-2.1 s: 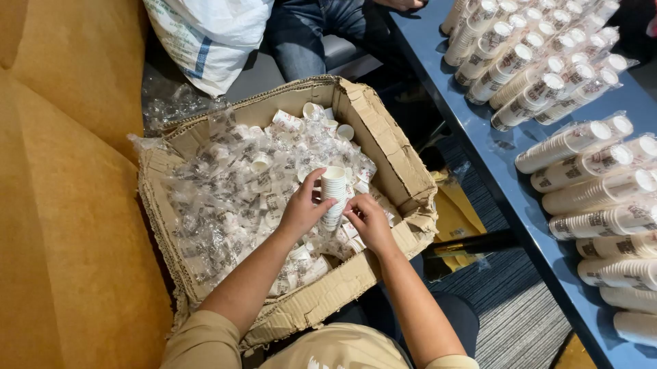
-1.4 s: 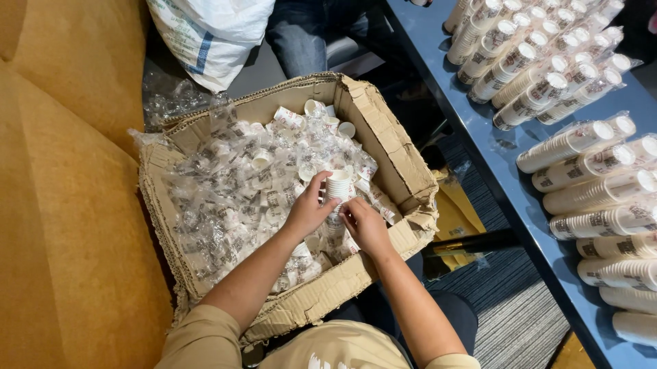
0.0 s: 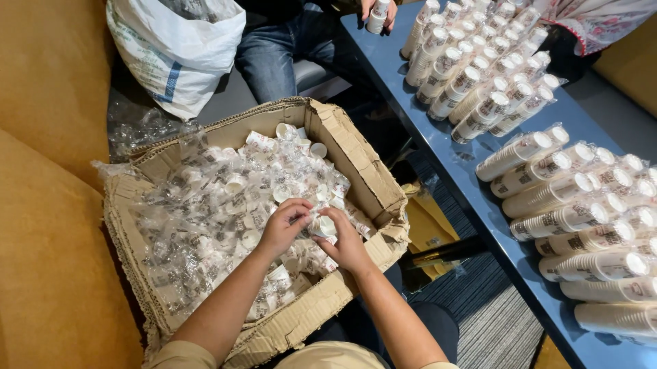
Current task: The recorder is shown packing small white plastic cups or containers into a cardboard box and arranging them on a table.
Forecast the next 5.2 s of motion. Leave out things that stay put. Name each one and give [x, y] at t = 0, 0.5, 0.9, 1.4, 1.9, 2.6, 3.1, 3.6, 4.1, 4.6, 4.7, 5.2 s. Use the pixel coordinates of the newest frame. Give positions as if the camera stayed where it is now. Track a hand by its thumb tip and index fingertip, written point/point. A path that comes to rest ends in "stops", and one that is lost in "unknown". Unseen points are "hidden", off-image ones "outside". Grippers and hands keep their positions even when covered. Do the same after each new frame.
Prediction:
left hand: [309, 219]/[309, 217] [326, 254]/[323, 201] [323, 241]/[318, 206] [324, 257]/[320, 200] [331, 247]/[323, 210] [328, 236]/[332, 214] [329, 237]/[332, 215] [319, 224]/[318, 222] [315, 223]/[314, 220] [325, 244]/[323, 216] [327, 243]/[320, 206] [323, 231]/[315, 204]
right hand: [314, 239]/[323, 212] [324, 228]/[341, 205] [319, 232]/[334, 207] [329, 231]/[317, 223] [330, 229]/[328, 223] [336, 218]/[334, 215] [338, 216]/[337, 212] [332, 225]/[336, 215] [325, 229]/[329, 230] [329, 228]/[330, 228] [331, 225]/[330, 227] [353, 208]/[348, 216]

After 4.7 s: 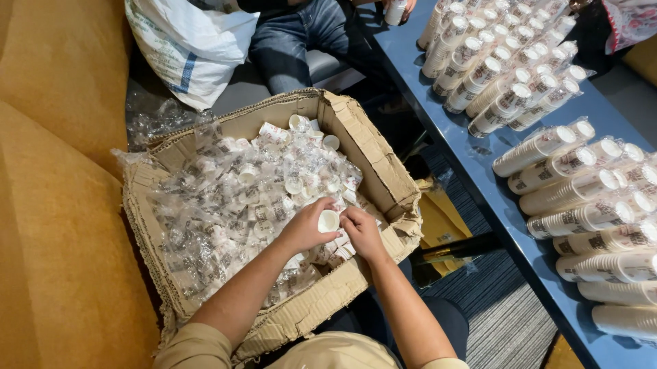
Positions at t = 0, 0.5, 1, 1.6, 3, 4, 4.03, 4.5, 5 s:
stack of white paper cups with clear sleeve: [327, 223] [334, 207] [328, 224] [325, 241] [330, 219] [321, 227] [321, 227] [322, 215] [323, 213]
left hand: [338, 236]/[332, 199] [334, 224]/[327, 197] [325, 214]/[330, 203] [317, 226]/[321, 219] [333, 235]/[328, 198] [330, 236]/[329, 189] [330, 236]/[329, 190] [325, 227]/[326, 186] [327, 230]/[326, 189]
right hand: [342, 219]/[342, 221] [364, 202]/[360, 210] [343, 211]/[344, 190] [341, 219]/[337, 198] [344, 213]/[351, 188] [339, 225]/[341, 218] [339, 225]/[341, 219] [332, 225]/[336, 218] [336, 225]/[336, 222]

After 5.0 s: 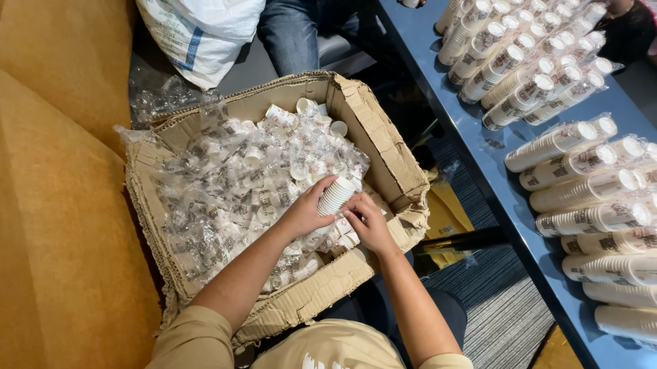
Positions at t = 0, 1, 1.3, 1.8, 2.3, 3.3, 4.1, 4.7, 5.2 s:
stack of white paper cups with clear sleeve: [332, 201] [337, 206] [334, 212] [329, 216] [328, 219] [329, 226] [331, 226] [329, 225] [335, 213]
left hand: [334, 217]/[336, 175] [338, 222]/[338, 175] [338, 221]/[337, 173] [339, 218]/[334, 174] [337, 220]/[337, 179] [339, 218]/[341, 205] [336, 224]/[334, 216] [337, 218]/[332, 212] [340, 233]/[337, 173]
right hand: [344, 213]/[344, 211] [352, 215]/[353, 215] [353, 212]/[358, 209] [344, 213]/[349, 199] [345, 215]/[347, 206] [346, 217]/[349, 212] stops

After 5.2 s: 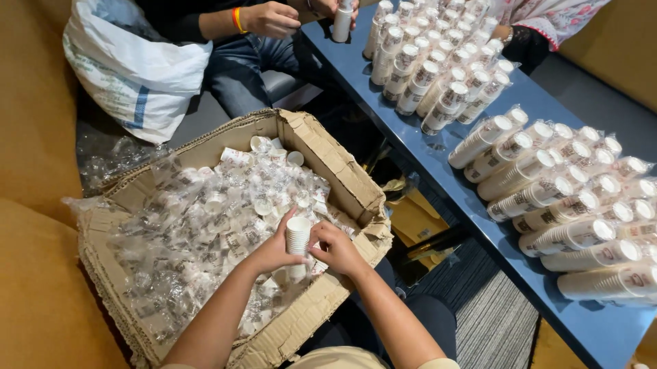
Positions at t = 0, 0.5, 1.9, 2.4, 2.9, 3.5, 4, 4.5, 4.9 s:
stack of white paper cups with clear sleeve: [298, 244] [300, 239] [303, 236] [300, 242] [297, 255] [305, 230] [299, 235] [289, 243] [287, 252]
small white paper cup: hidden hidden hidden hidden hidden hidden hidden [322, 215] [349, 189]
left hand: [307, 263]/[293, 205] [304, 254]/[301, 213] [290, 222]/[288, 222] [287, 223]/[284, 230] [293, 231]/[287, 237] [308, 250]/[300, 219] [306, 244]/[298, 216] [302, 241]/[294, 221] [291, 229]/[292, 217]
right hand: [310, 251]/[310, 245] [305, 262]/[303, 254] [312, 240]/[314, 235] [306, 247]/[309, 230] [301, 255]/[301, 247] [319, 229]/[318, 225] [314, 238]/[314, 235] [310, 237]/[312, 225] [329, 224]/[349, 200]

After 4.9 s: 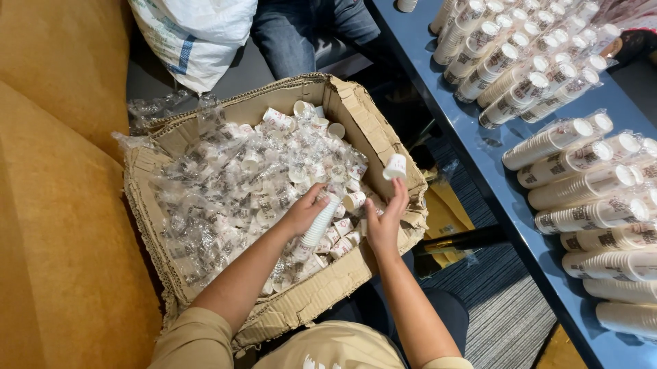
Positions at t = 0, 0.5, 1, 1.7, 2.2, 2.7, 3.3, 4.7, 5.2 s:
stack of white paper cups with clear sleeve: [320, 220] [319, 226] [317, 241] [340, 229] [449, 222] [465, 149] [511, 142] [568, 156] [570, 150]
cluster of wrapped cup stacks: [604, 205] [604, 205] [604, 205] [604, 205] [604, 205] [604, 205] outside outside [650, 207]
wrapped stack of white cups: [611, 264] [611, 264] [611, 264] [611, 264] [611, 264] [611, 264] [611, 264] [592, 264] [575, 267]
left hand: [328, 198]/[329, 186] [305, 180]/[317, 192] [314, 188]/[320, 196] [337, 193]/[340, 187] [441, 242]/[441, 204] [479, 171]/[463, 141] [510, 173]/[506, 121] [546, 253]/[551, 173] [550, 248]/[561, 172]
right hand: [369, 200]/[394, 179] [354, 205]/[358, 188] [329, 191]/[327, 188] [367, 237]/[363, 204] [450, 245]/[465, 220] [564, 319]/outside [584, 307]/outside [584, 274]/outside [585, 269]/outside

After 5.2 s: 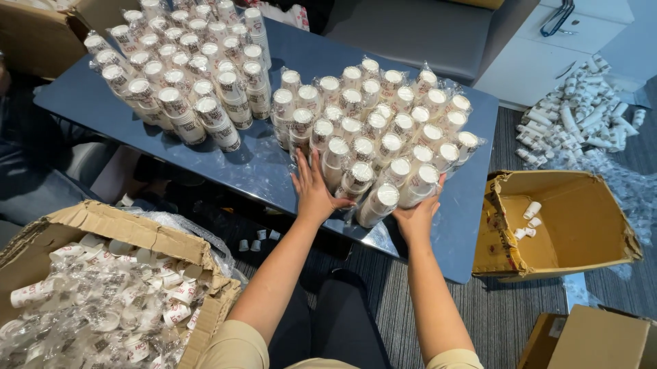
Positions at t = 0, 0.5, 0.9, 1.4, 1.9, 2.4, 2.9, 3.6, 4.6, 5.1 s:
wrapped stack of white cups: [378, 205] [381, 211] [381, 211] [384, 208] [450, 190] [447, 175] [447, 175] hidden hidden hidden
small white paper cup: hidden hidden hidden hidden hidden hidden hidden [162, 296] [176, 300] [180, 318]
left hand: [356, 204]/[310, 149] [361, 190]/[314, 139] [361, 188]/[314, 137] [351, 191]/[318, 149] [349, 189]/[318, 148] [350, 188]/[317, 149] [312, 209]/[294, 185] [210, 286]/[211, 276] [198, 326]/[182, 311] [182, 330]/[175, 304]
right hand: [385, 201]/[447, 175] [384, 184]/[444, 167] [382, 188]/[446, 167] [365, 227]/[412, 202] [427, 204]/[458, 196] [410, 210]/[413, 204] [415, 214]/[411, 213] [163, 289]/[158, 279] [182, 312]/[173, 284] [193, 330]/[179, 305]

